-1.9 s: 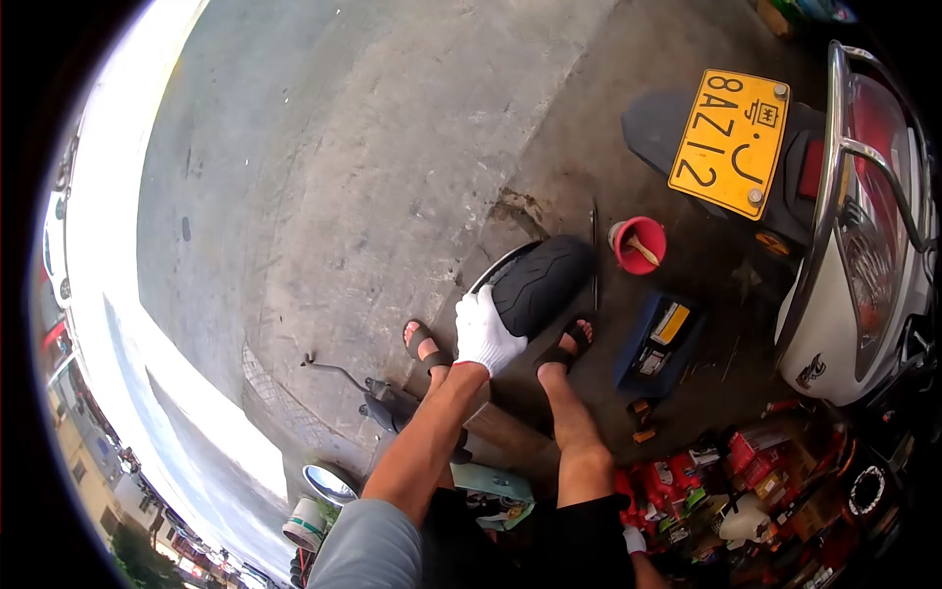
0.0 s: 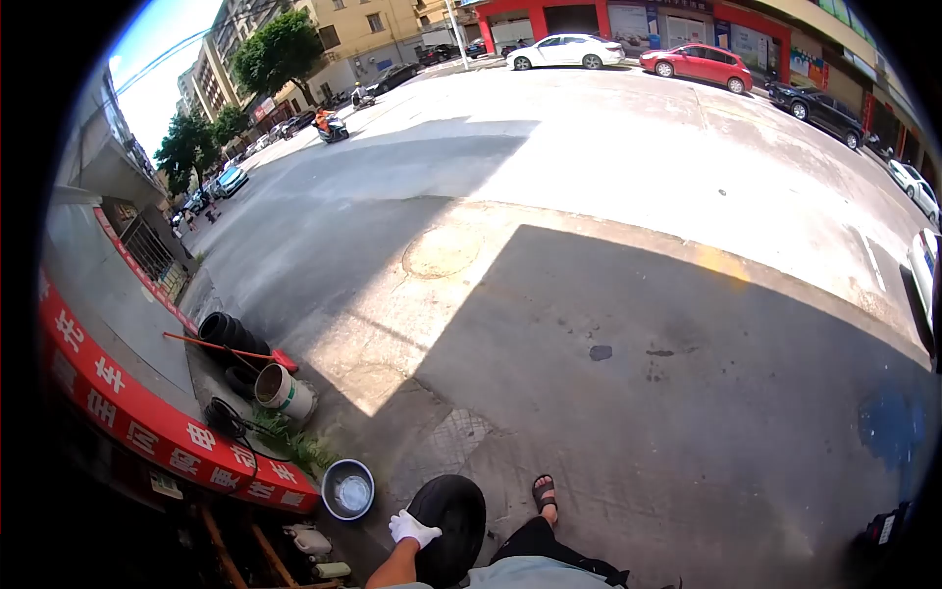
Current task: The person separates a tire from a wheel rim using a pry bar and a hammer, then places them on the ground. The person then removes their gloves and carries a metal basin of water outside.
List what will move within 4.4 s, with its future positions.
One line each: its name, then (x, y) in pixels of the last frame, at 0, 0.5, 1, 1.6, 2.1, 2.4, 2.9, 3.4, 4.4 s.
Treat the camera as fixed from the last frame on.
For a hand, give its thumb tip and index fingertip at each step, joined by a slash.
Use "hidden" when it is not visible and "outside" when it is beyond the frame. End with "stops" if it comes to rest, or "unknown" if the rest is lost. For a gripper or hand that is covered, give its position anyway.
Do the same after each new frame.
black rubber tire: hidden (430, 427) (433, 316) (414, 230) (407, 196) (408, 185) (416, 159) (455, 151) (469, 166)
metal wheel rim: hidden hidden (442, 318) (420, 235) (412, 196) (411, 186) (419, 161) (454, 148) (474, 165)
metal pry bar: hidden (668, 468) (625, 354) (571, 282) (538, 261) (520, 236) (479, 238) (461, 238) (475, 254)
hammer with wooden handle: hidden (636, 422) (577, 285) (518, 217) (490, 185) (478, 167) (459, 165) (462, 172) (466, 198)

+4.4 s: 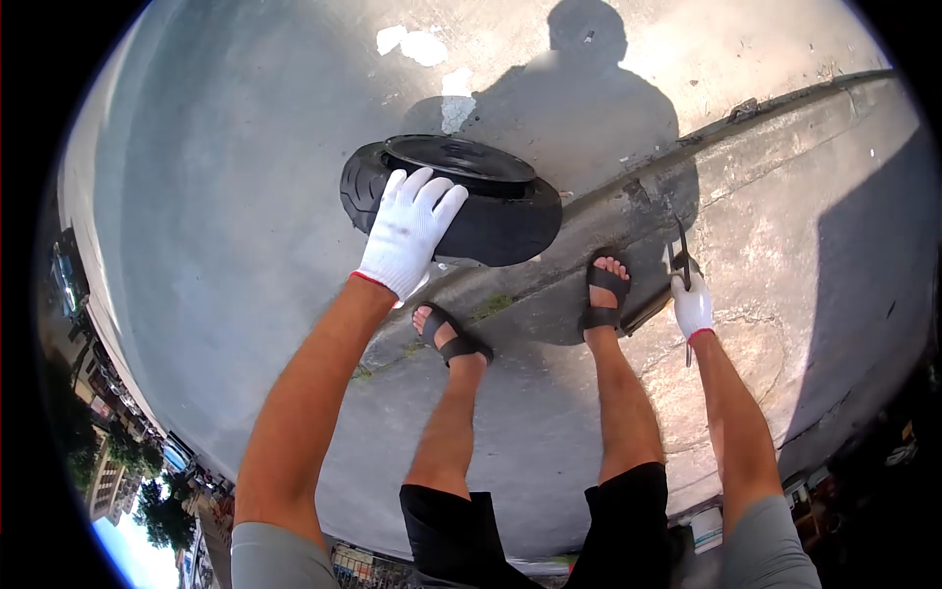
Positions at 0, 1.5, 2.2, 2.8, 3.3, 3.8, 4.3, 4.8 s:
black rubber tire: (464, 214) (435, 170) (444, 162) (438, 168) (437, 165) (443, 172) (463, 171) (406, 217)
metal wheel rim: (459, 158) (487, 153) (496, 162) (490, 159) (486, 155) (489, 156) (512, 151) (435, 172)
metal pry bar: (686, 283) (627, 214) (604, 218) (585, 200) (568, 198) (582, 230) (598, 277) (546, 217)
left hand: (426, 235)/(458, 188) (467, 182)/(396, 133) (464, 161)/(391, 114) (423, 160)/(423, 151) (421, 157)/(418, 149) (438, 163)/(429, 151) (478, 158)/(447, 152) (385, 197)/(378, 194)
right hand: (673, 276)/(674, 278) (625, 225)/(626, 225) (622, 222)/(632, 221) (598, 201)/(602, 201) (588, 197)/(588, 193) (597, 236)/(605, 235) (651, 319)/(636, 299) (620, 215)/(596, 213)

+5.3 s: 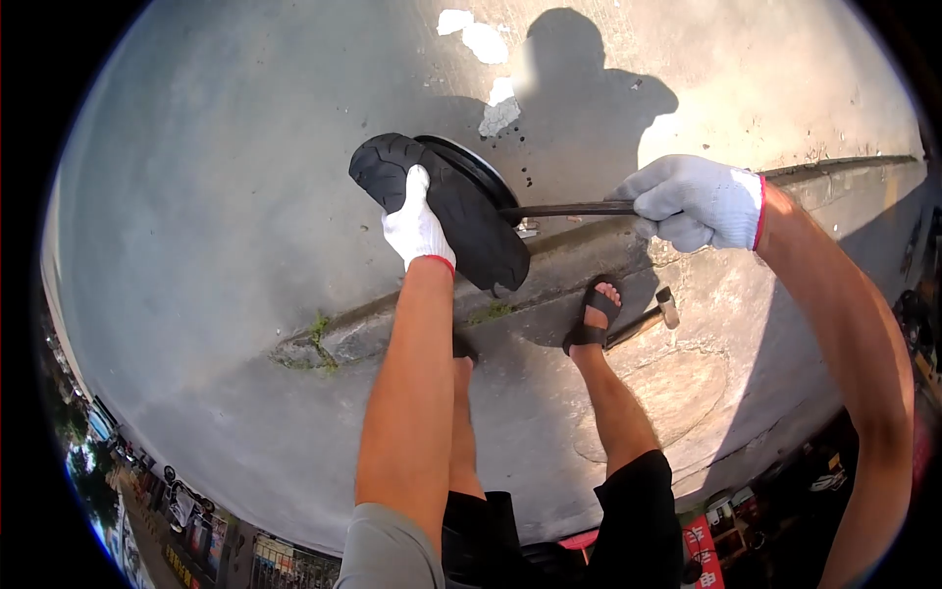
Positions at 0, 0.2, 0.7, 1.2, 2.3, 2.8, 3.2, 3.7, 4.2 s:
black rubber tire: (443, 211) (428, 215) (427, 201) (444, 208) (410, 254) (406, 253) (407, 250) (439, 235) (432, 231)
metal wheel rim: (475, 169) (461, 174) (470, 155) (482, 160) (440, 217) (436, 221) (439, 219) (472, 199) (473, 203)
metal pry bar: (592, 209) (560, 249) (508, 291) (479, 288) (550, 246) (516, 231) (513, 232) (576, 252) (548, 306)
left hand: (413, 169)/(415, 182) (401, 178)/(399, 189) (419, 168)/(408, 178) (418, 173)/(418, 187) (368, 245)/(390, 233) (360, 248)/(374, 236) (366, 245)/(380, 227) (418, 210)/(420, 202) (413, 205)/(411, 206)
right hand: (648, 213)/(655, 217) (606, 269)/(604, 283) (519, 340)/(521, 308) (453, 341)/(453, 341) (606, 236)/(622, 232) (559, 206)/(577, 202) (561, 209)/(575, 205) (630, 258)/(649, 260) (605, 329)/(596, 349)

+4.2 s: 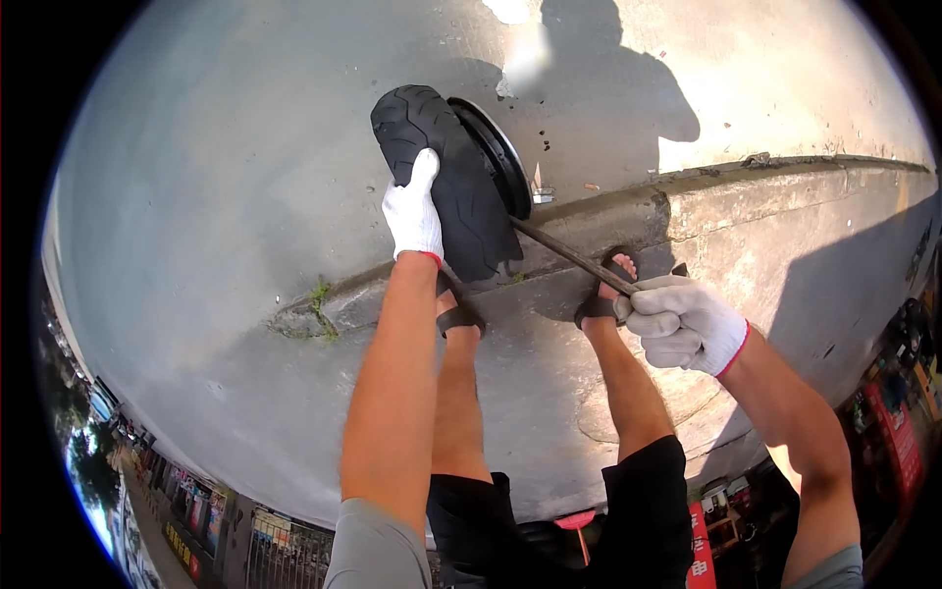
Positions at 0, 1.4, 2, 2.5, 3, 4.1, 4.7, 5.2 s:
black rubber tire: (447, 183) (418, 154) (383, 172) (364, 191) (419, 176) (429, 165) (398, 162) (309, 199)
metal wheel rim: (495, 155) (455, 96) (382, 111) (361, 124) (401, 119) (426, 105) (392, 103) (294, 137)
metal pry bar: (581, 264) (480, 212) (365, 216) (354, 213) (321, 219) (315, 202) (307, 214) (288, 246)
hammer with wooden handle: (679, 274) (679, 274) (679, 274) (679, 274) (679, 274) (662, 296) (690, 297) (445, 235)
left hand: (429, 152)/(425, 157) (407, 120)/(406, 143) (308, 186)/(356, 176) (293, 317)/(273, 278) (289, 294)/(292, 323) (279, 254)/(283, 283) (283, 272)/(279, 303) (290, 302)/(291, 324)
right hand: (643, 293)/(633, 314) (466, 259)/(470, 279) (352, 232)/(365, 248) (336, 231)/(347, 243) (305, 241)/(313, 245) (635, 303)/(639, 311) (674, 325)/(678, 330) (507, 257)/(497, 283)

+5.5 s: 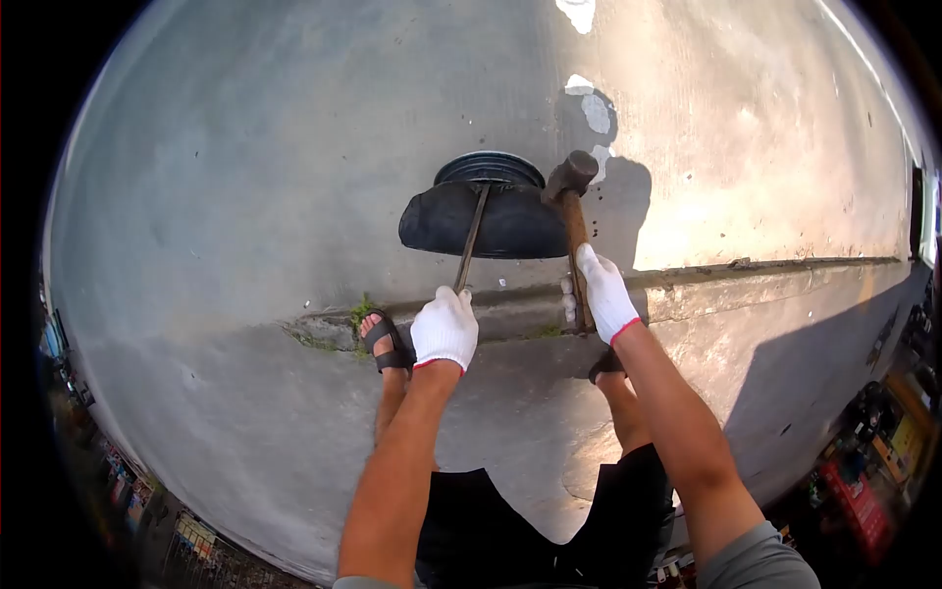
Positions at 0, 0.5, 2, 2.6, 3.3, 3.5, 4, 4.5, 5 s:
black rubber tire: (487, 221) (485, 221) (483, 222) (484, 222) (488, 231) (488, 233) (484, 228) (491, 253) (480, 239)
metal wheel rim: (489, 169) (487, 169) (495, 171) (483, 167) (496, 173) (497, 174) (500, 172) (529, 205) (508, 181)
metal pry bar: (469, 247) (467, 249) (456, 252) (457, 252) (468, 256) (464, 258) (464, 255) (495, 279) (460, 255)
hammer with wooden handle: (575, 228) (663, 57) (595, 218) (695, 142) (603, 225) (643, 226) (629, 210) (644, 301) (822, 270)
left hand: (465, 291)/(450, 308) (462, 298)/(448, 312) (443, 301)/(429, 314) (453, 307)/(442, 322) (458, 316)/(445, 328) (455, 316)/(441, 327) (453, 321)/(439, 329) (473, 333)/(455, 340) (445, 312)/(433, 326)
right hand: (586, 244)/(575, 265) (669, 25)/(630, 56) (567, 255)/(573, 254) (674, 197)/(679, 198) (574, 278)/(583, 276) (626, 265)/(633, 266) (602, 250)/(604, 254) (622, 334)/(627, 335) (790, 255)/(784, 268)

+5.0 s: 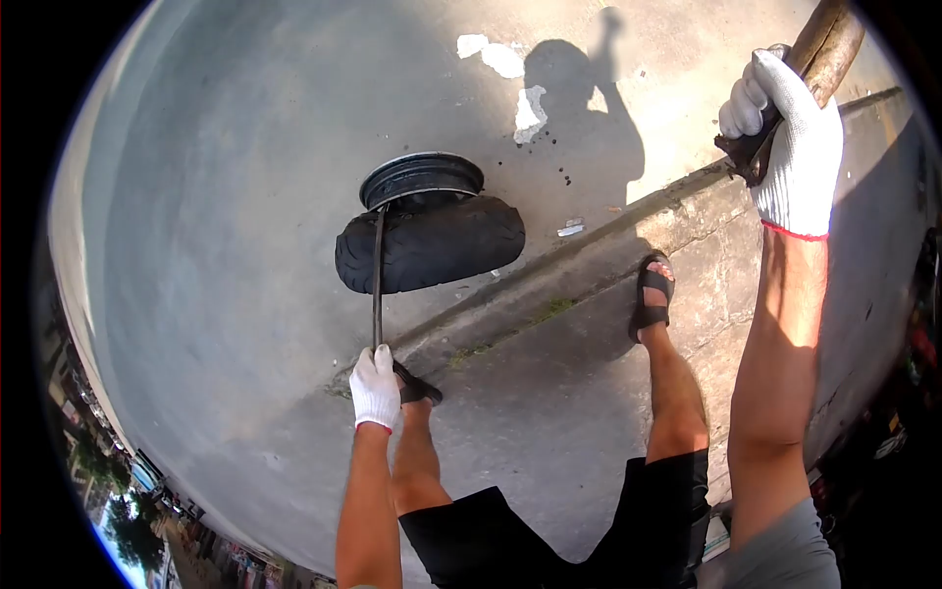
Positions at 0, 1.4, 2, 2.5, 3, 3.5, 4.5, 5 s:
black rubber tire: (430, 246) (416, 280) (416, 280) (416, 280) (416, 280) (417, 270) (419, 294) (423, 283)
metal wheel rim: (421, 178) (436, 223) (436, 223) (416, 210) (409, 205) (409, 209) (437, 233) (418, 229)
metal pry bar: (378, 283) (425, 283) (402, 297) (332, 318) (287, 314) (385, 246) (591, 347) (586, 334)
hammer with wooden handle: (807, 71) (704, 296) (690, 293) stops
left hand: (381, 346)/(384, 362) (363, 371)/(367, 387) (369, 381)/(372, 398) (356, 375)/(359, 393) (348, 375)/(343, 384) (411, 304)/(399, 302) (421, 328)/(414, 325) (420, 324)/(407, 322)
right hand: (740, 75)/(744, 102) (693, 326)/(705, 325) (547, 251)/(556, 219) (423, 237)/(419, 184) (422, 236)/(418, 180) (429, 230)/(423, 191) (587, 353)/(594, 358) (482, 290)/(455, 286)

